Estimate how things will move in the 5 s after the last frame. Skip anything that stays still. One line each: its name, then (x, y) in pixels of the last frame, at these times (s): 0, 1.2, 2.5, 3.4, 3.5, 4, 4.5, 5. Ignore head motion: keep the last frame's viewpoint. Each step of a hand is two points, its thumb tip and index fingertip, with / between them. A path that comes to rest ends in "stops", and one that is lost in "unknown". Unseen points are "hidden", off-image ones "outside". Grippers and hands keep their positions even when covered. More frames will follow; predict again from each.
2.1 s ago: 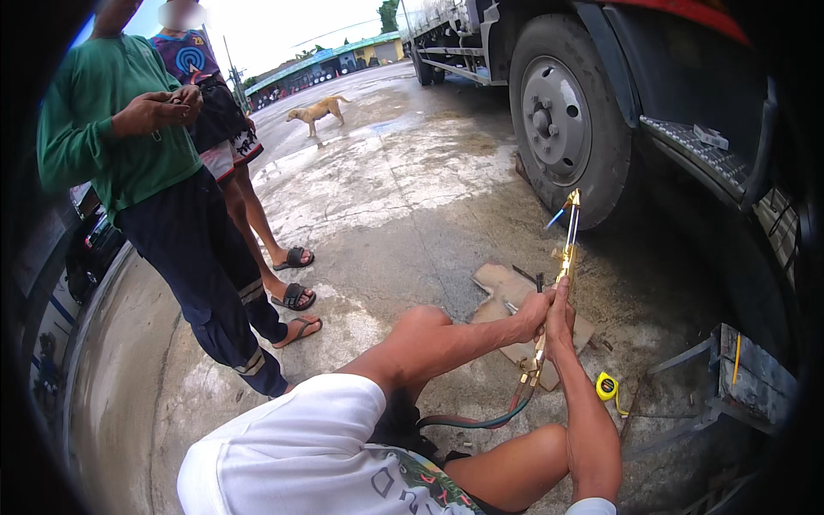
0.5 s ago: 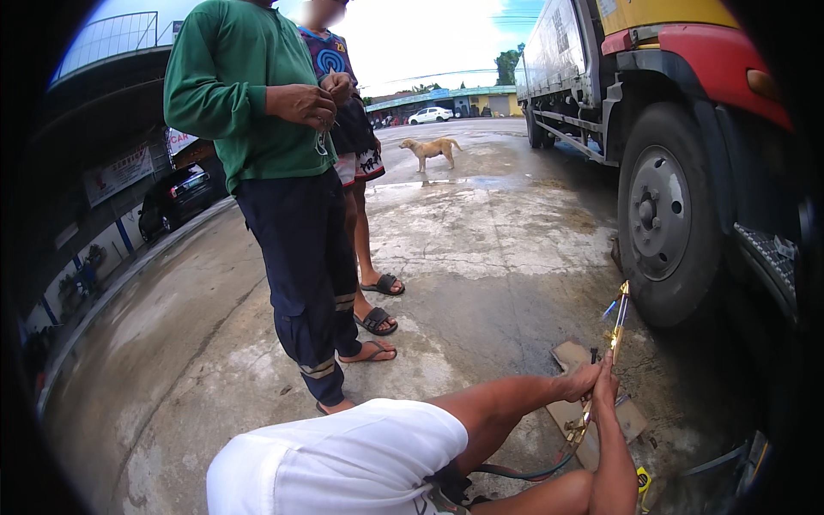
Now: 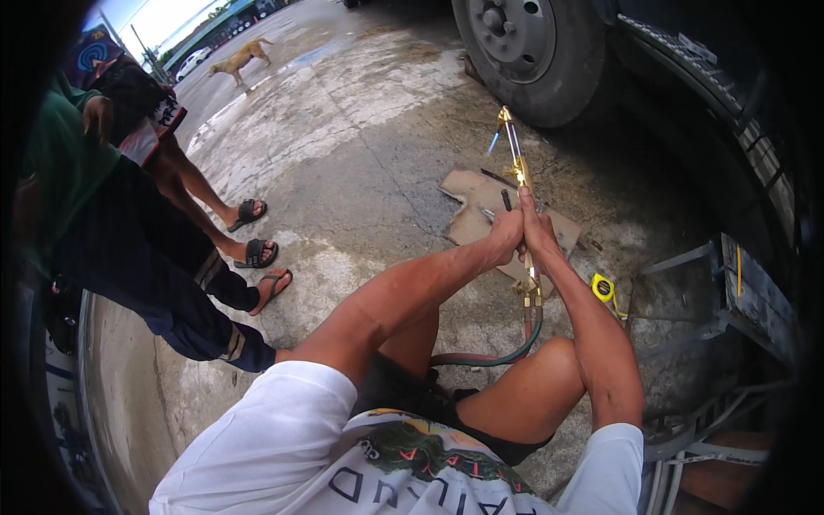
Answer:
brass gas cutting torch: (523, 183) (584, 199) (536, 228) stops
left hand: (525, 204)/(532, 226) (581, 211)/(578, 237) (544, 237)/(543, 254) stops
right hand: (527, 189)/(517, 231) (605, 205)/(573, 237) (547, 226)/(534, 251) (542, 228)/(528, 253) stops

